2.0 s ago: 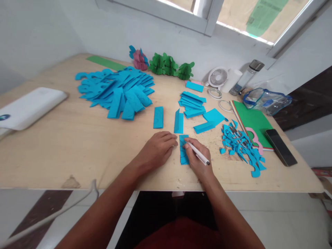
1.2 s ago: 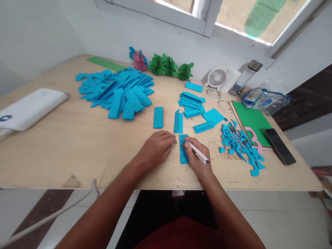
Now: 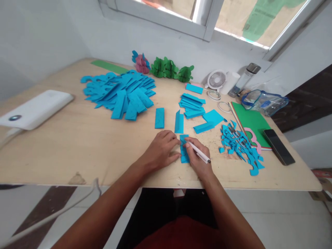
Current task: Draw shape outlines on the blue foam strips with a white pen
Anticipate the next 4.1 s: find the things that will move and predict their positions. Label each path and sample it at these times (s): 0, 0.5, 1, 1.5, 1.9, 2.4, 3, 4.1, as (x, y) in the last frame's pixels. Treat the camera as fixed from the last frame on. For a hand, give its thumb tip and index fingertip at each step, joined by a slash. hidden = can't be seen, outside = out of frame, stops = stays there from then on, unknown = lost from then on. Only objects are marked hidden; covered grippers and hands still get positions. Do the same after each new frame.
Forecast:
white pen: (199, 152) (198, 153) (199, 150) (198, 149) (199, 150) (191, 155) (192, 150) (192, 148)
curvy blue foam template: (185, 149) (182, 150) (181, 150) (181, 151) (181, 154) (179, 156) (182, 151) (183, 152)
left hand: (178, 153)/(178, 151) (180, 154)/(182, 146) (179, 154)/(178, 150) (177, 151)/(176, 152) (174, 148)/(175, 151) (177, 147)/(177, 148) (174, 141)/(173, 141) (176, 141)/(177, 137)
right hand: (187, 145)/(183, 141) (188, 145)/(183, 137) (190, 143)/(186, 136) (189, 143)/(185, 137) (188, 143)/(185, 137) (184, 148)/(180, 140) (190, 147)/(187, 138) (193, 143)/(189, 137)

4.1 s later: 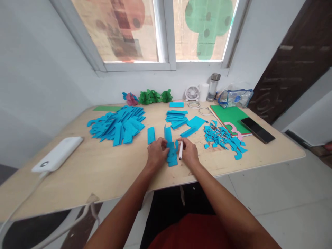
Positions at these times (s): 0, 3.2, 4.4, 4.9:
white pen: (181, 150) (181, 153) (188, 150) (187, 145)
blue foam strip: (171, 152) hidden (152, 135) (152, 135)
blue foam strip: (168, 134) (168, 134) (168, 147) (170, 149)
left hand: (167, 149)/(167, 145) (128, 164)/(130, 137) (162, 156)/(164, 157) (166, 156)/(171, 151)

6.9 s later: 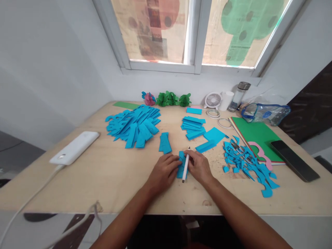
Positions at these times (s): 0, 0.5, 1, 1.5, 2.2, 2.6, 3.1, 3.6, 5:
white pen: (186, 167) (188, 174) (188, 175) (187, 176) (187, 174) (187, 174) (186, 173) (186, 172) (187, 174)
left hand: (177, 168)/(183, 165) (176, 168)/(183, 165) (176, 168)/(183, 164) (181, 175)/(183, 164) stops
right hand: (189, 160)/(182, 154) (190, 167)/(183, 160) (190, 169)/(183, 161) (190, 169)/(182, 161) (191, 169)/(183, 160) (191, 168)/(183, 160) (191, 167)/(183, 158) (190, 166)/(182, 157) (190, 168)/(183, 160)

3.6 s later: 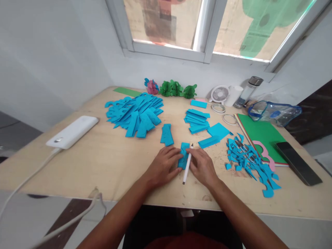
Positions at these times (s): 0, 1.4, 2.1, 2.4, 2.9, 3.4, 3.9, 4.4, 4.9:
curvy blue foam template: (184, 157) (184, 160) (185, 164) stops
blue foam strip: (183, 156) (184, 159) (184, 163) stops
left hand: (180, 168)/(184, 157) (181, 168)/(185, 164) (180, 165)/(183, 164) (180, 164)/(183, 165) (179, 165)/(184, 163) (179, 165)/(184, 162) (180, 163)/(182, 165) stops

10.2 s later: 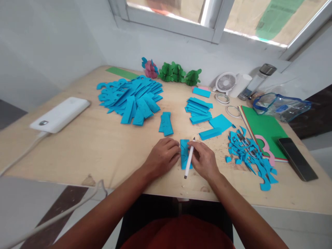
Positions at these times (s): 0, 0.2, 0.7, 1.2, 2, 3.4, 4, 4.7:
left hand: (179, 153)/(181, 156) (179, 152)/(180, 156) (179, 152)/(180, 156) (180, 153)/(180, 155) (178, 155)/(184, 158) (179, 163)/(185, 161) stops

